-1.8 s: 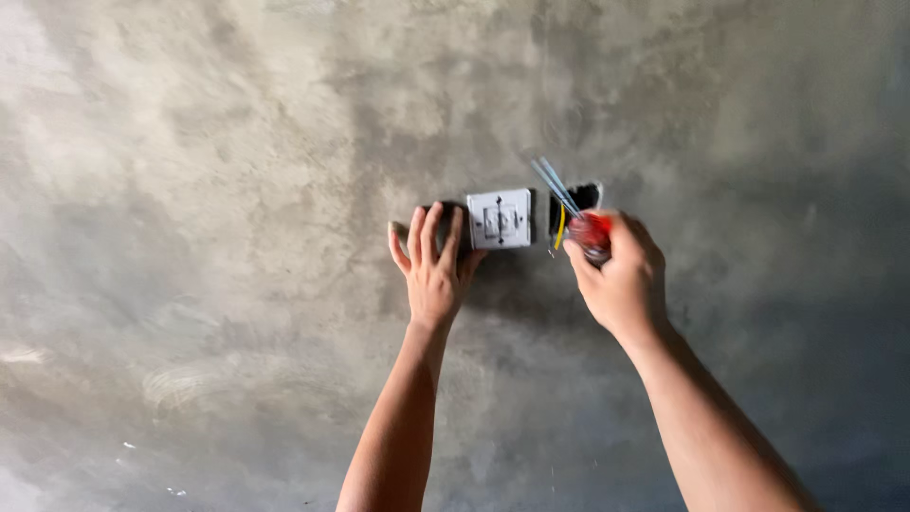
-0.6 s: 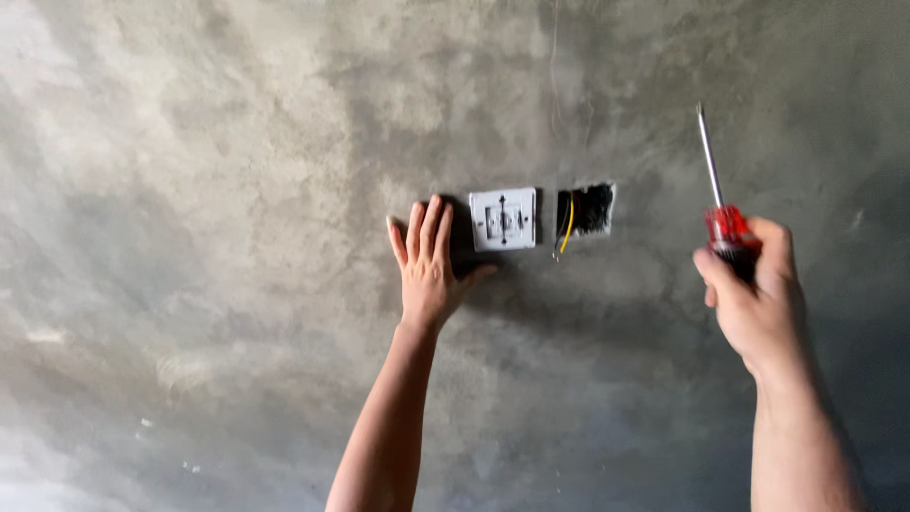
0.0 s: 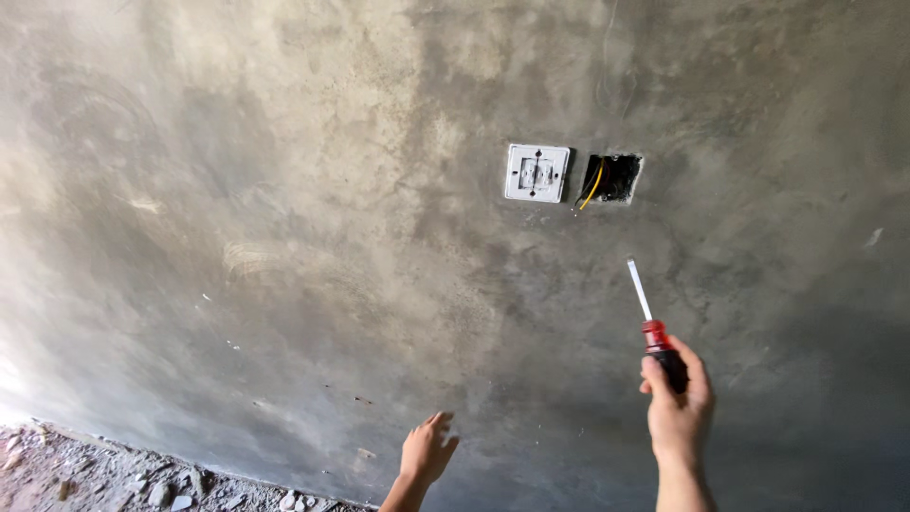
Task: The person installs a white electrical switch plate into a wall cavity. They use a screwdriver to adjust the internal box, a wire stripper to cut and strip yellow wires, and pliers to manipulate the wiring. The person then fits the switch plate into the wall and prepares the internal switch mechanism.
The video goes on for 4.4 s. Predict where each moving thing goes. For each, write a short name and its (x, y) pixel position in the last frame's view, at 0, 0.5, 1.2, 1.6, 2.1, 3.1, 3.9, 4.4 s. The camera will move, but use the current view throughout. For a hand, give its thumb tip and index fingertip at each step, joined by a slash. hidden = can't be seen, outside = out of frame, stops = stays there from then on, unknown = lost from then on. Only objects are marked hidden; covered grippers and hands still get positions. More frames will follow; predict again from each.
red and black screwdriver: (653, 330) (617, 373) (589, 391) (591, 394) (586, 399) (613, 358) (639, 392) (656, 402)
yellow and black wires: (591, 186) (591, 186) (591, 186) (591, 186) (591, 186) (591, 186) (591, 186) (559, 225)
left hand: (456, 438)/(451, 416) (477, 306)/(456, 280) (498, 226)/(464, 196) (491, 212)/(453, 195) (496, 227)/(460, 196) (478, 248)/(467, 204) (525, 269)/(515, 256) (538, 240)/(539, 253)
right hand: (649, 359)/(667, 338) (618, 411)/(634, 388) (586, 424)/(600, 409) (588, 428)/(603, 412) (583, 434)/(600, 418) (614, 400)/(647, 386) (663, 426)/(659, 419) (685, 435)/(673, 426)

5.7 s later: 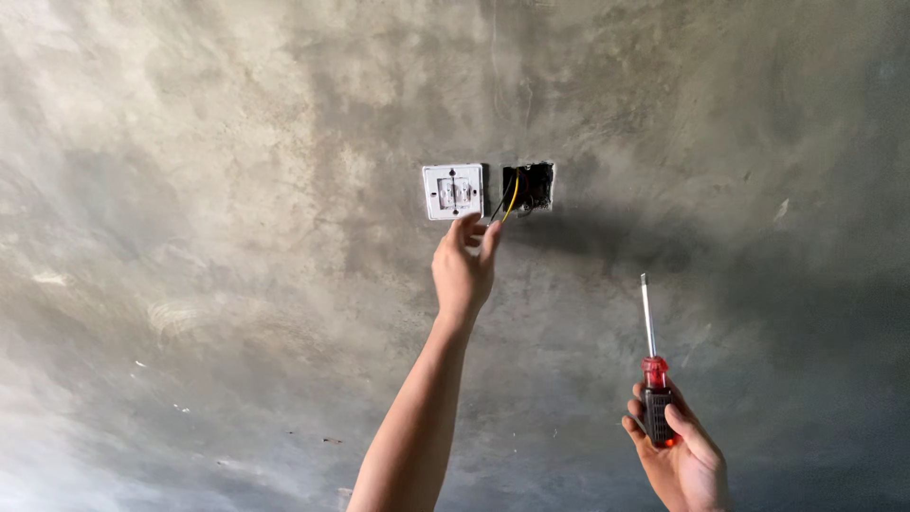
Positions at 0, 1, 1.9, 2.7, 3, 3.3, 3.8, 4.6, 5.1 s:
red and black screwdriver: (654, 366) (589, 177) (574, 142) (580, 161) (570, 162) (587, 136) (564, 144) (557, 149) (576, 151)
yellow and black wires: (510, 199) (500, 184) (537, 160) (537, 160) (539, 170) (546, 153) (540, 173) (530, 170) (533, 162)
left hand: (495, 224)/(479, 217) (499, 215)/(495, 198) (523, 135)/(519, 61) (497, 135)/(505, 64) (525, 162)/(504, 91) (537, 207)/(525, 179) (535, 200)/(530, 194) (510, 208)/(502, 197) (479, 185)/(473, 184)
right hand: (677, 404)/(650, 377) (556, 204)/(575, 200) (547, 169)/(562, 178) (552, 184)/(565, 185) (539, 182)/(547, 188) (560, 169)/(575, 159) (537, 173)/(557, 163) (520, 173)/(527, 180) (544, 170)/(562, 164)

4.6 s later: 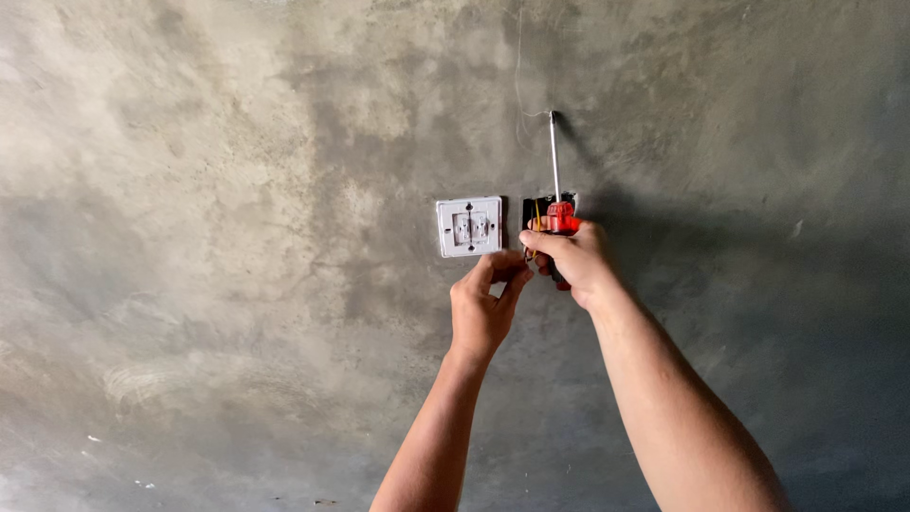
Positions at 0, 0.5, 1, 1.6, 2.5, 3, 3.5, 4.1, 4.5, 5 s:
red and black screwdriver: (559, 209) (578, 209) (527, 264) (535, 248) (540, 265) (559, 282) (554, 472) outside outside outside
yellow and black wires: (536, 230) (536, 223) (519, 237) (522, 233) (526, 233) (514, 257) (501, 247) hidden hidden hidden
left hand: (528, 269)/(518, 259) (493, 250)/(486, 249) (497, 259)/(492, 256) (494, 252)/(490, 250) (507, 252)/(502, 251) (505, 269)/(499, 263) (515, 438)/(513, 429) outside outside outside
right hand: (527, 235)/(533, 240) (550, 230)/(565, 222) (511, 272)/(524, 263) (523, 263)/(527, 252) (522, 257)/(527, 260) (531, 275)/(541, 267) (552, 481)/(541, 475) outside outside outside

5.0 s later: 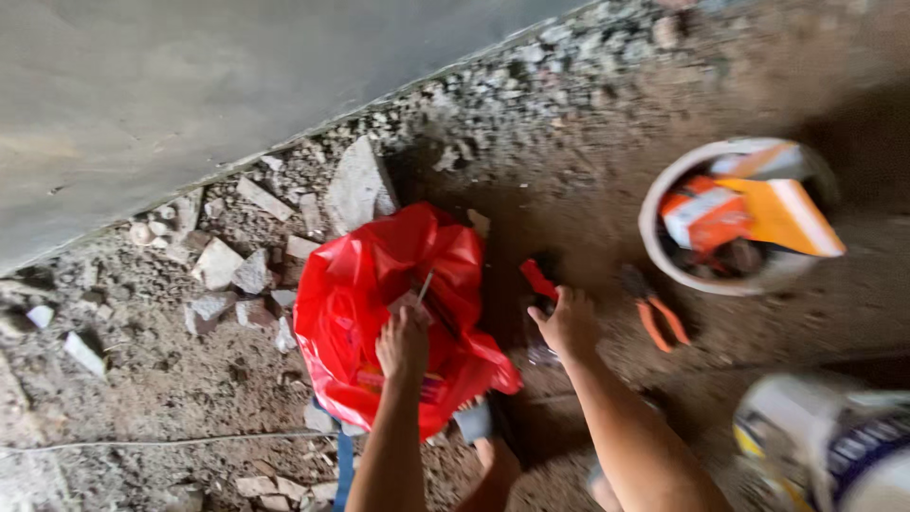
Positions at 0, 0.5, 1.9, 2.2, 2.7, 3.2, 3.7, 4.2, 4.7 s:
left hand: (421, 313)/(409, 313) (474, 334)/(454, 313) unknown

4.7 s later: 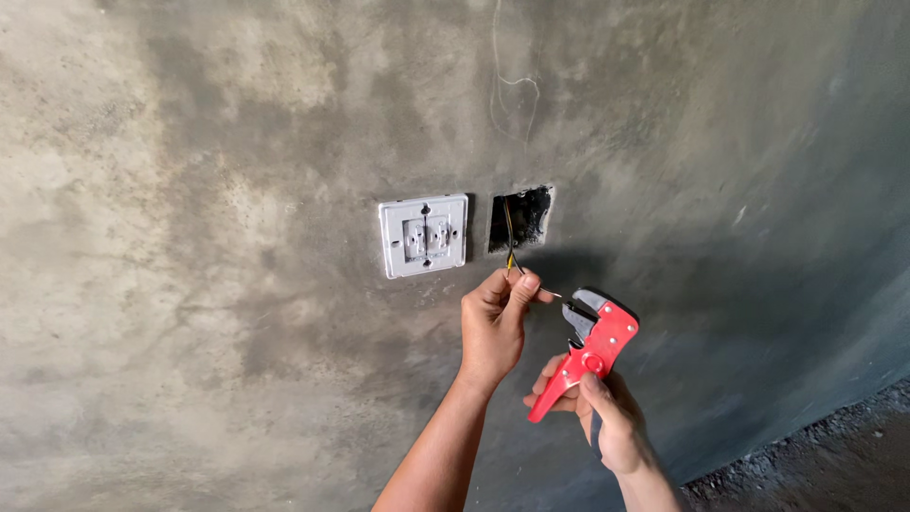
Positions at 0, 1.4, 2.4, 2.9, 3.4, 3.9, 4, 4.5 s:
red and black wire stripper: (590, 360) outside outside hidden hidden hidden hidden hidden
orange-handled pliers: hidden outside outside outside outside outside outside (571, 384)
yellow and black wires: (510, 253) hidden hidden hidden hidden (447, 306) (447, 306) (470, 328)
left hand: (532, 277)/(540, 285) outside outside outside outside outside outside (441, 411)/(448, 391)
right hand: (593, 372)/(553, 366) outside outside outside outside unknown

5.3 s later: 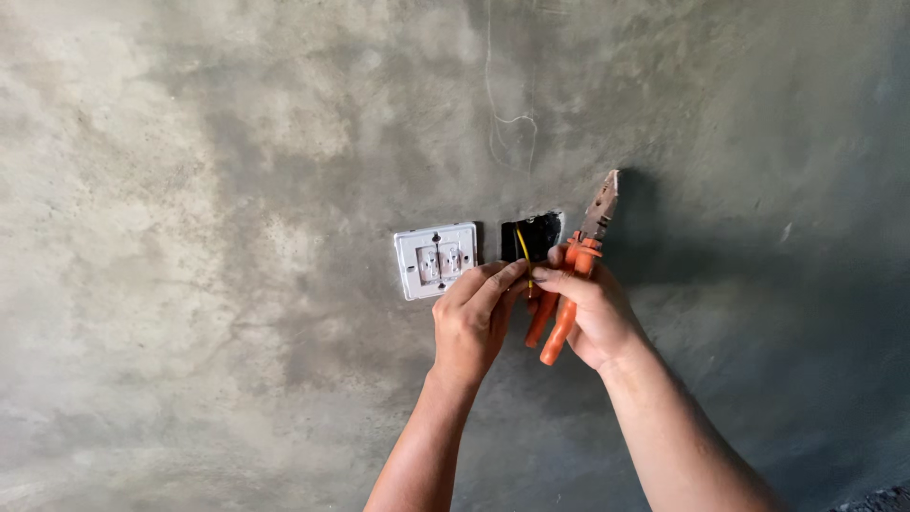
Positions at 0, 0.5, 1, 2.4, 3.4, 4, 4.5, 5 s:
orange-handled pliers: (577, 260) (605, 255) (598, 265) (627, 256) (638, 249) (638, 241) (662, 262) (700, 266)
yellow and black wires: (526, 256) (550, 250) (523, 239) (554, 254) (545, 238) (541, 228) (536, 227) (533, 229)
left hand: (520, 281)/(520, 259) (524, 282)/(538, 254) (530, 271)/(536, 248) (558, 260)/(552, 257) (569, 276)/(559, 254) (566, 269)/(562, 248) (553, 262)/(555, 246) (548, 262)/(554, 244)
right hand: (543, 271)/(553, 264) (576, 272)/(590, 259) (544, 273)/(571, 267) (573, 264)/(589, 252) (584, 254)/(595, 247) (587, 249)/(601, 245) (626, 270)/(646, 259) (717, 277)/(718, 255)

